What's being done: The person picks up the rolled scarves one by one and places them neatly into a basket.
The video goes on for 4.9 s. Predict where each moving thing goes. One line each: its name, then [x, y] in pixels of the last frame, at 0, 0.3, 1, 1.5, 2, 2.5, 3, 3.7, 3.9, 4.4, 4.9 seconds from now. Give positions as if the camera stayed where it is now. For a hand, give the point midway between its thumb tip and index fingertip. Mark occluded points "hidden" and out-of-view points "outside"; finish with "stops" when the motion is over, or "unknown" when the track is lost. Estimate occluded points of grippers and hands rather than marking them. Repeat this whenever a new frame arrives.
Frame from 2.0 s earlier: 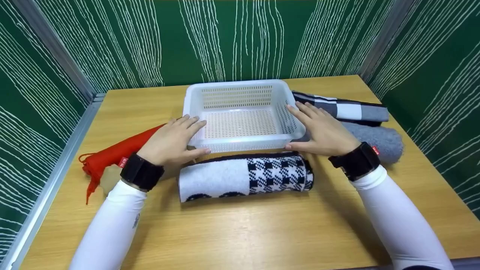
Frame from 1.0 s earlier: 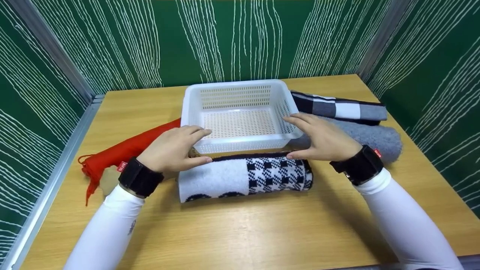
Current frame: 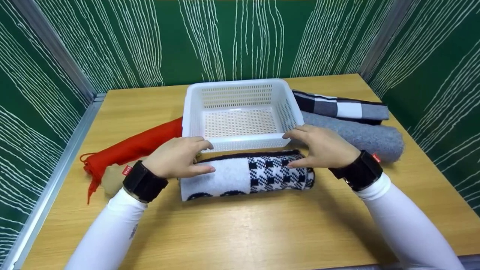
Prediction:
black and white houndstooth rolled scarf: [247, 176] [247, 176] [247, 176] [247, 175] [248, 175] [248, 175] [248, 175] [250, 170] [250, 169] [249, 165] [251, 161]
left hand: [223, 159] [226, 166] [230, 172] [231, 175] [230, 176] [227, 176] [225, 174] [224, 171] [223, 169] [223, 166] [224, 161]
right hand: [294, 150] [293, 156] [286, 164] [284, 167] [284, 168] [284, 168] [285, 166] [288, 162] [287, 159] [289, 158] [294, 156]

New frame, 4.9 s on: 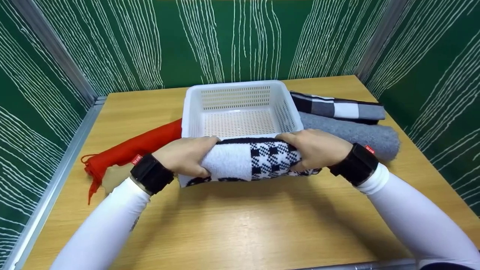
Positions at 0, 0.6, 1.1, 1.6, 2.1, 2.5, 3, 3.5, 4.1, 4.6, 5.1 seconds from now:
black and white houndstooth rolled scarf: [249, 160] [249, 154] [249, 150] [248, 144] [248, 139] [248, 133] [248, 130] [248, 124] [248, 118] stops
left hand: [223, 160] [223, 155] [222, 151] [221, 145] [221, 141] [220, 136] [221, 132] [221, 127] [221, 122] [221, 119] [222, 117]
right hand: [292, 155] [295, 147] [296, 144] [296, 138] [297, 133] [296, 128] [296, 124] [295, 118] [294, 112] [291, 111] [288, 112]

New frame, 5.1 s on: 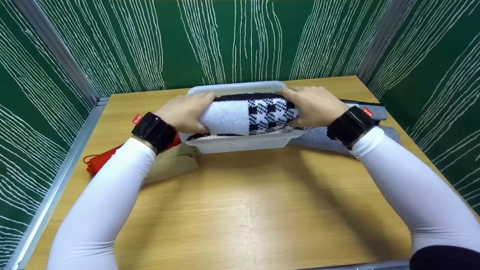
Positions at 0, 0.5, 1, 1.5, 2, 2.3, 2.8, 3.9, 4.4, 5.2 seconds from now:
black and white houndstooth rolled scarf: [247, 116] [246, 117] [245, 118] [245, 119] [245, 119] [245, 120] [244, 121] [244, 123] stops
left hand: [223, 116] [224, 119] [224, 120] [224, 120] [225, 120] [225, 121] [225, 123] [225, 122] [225, 129] [223, 130]
right hand: [289, 111] [288, 113] [286, 114] [286, 113] [285, 115] [284, 115] [282, 118] [284, 117] [284, 122] [285, 124]

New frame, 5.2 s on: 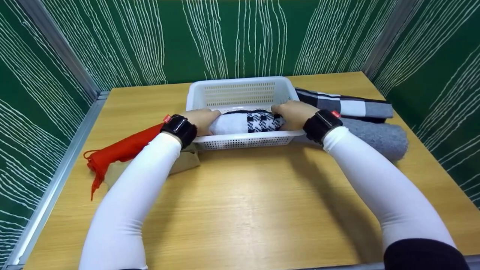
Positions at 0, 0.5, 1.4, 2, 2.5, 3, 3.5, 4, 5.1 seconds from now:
left hand: [225, 126] [226, 126] [225, 123] [224, 120] [229, 119] [239, 118] [247, 122] [253, 123] [266, 123]
right hand: [288, 122] [289, 122] [287, 120] [287, 115] [289, 114] [293, 115] [299, 117] [303, 117] [311, 120]

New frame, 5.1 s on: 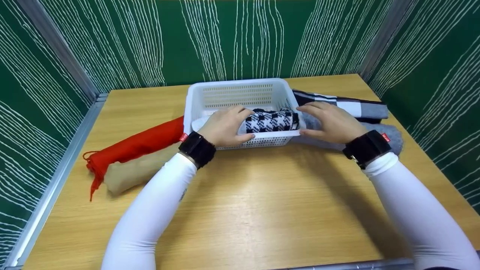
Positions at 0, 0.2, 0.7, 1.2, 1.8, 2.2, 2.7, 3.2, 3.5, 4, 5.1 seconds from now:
left hand: [264, 124] [266, 124] [270, 126] [276, 129] [282, 132] [286, 133] [290, 135] [295, 136] [296, 137] [301, 137] [305, 140]
right hand: [308, 120] [310, 120] [315, 122] [320, 125] [325, 126] [330, 127] [335, 127] [341, 128] [343, 128] [348, 129] [363, 136]

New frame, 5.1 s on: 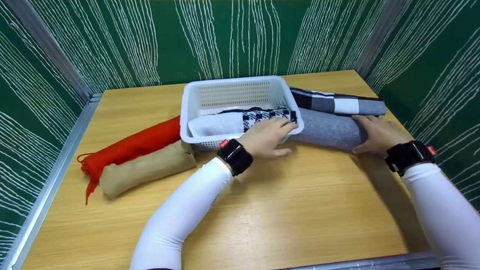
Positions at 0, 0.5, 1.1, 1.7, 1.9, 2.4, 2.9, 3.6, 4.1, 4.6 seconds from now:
plain grey rolled scarf: [344, 131] [344, 131] [344, 131] [344, 131] [344, 133] [345, 135] [344, 137] [345, 139] [344, 142] [344, 144]
left hand: [304, 137] [308, 139] [315, 140] [321, 142] [322, 143] [329, 146] [336, 152] stops
right hand: [361, 133] [365, 134] [364, 134] [365, 135] [365, 135] [366, 137] [366, 138] [368, 138] [370, 137] [373, 138]

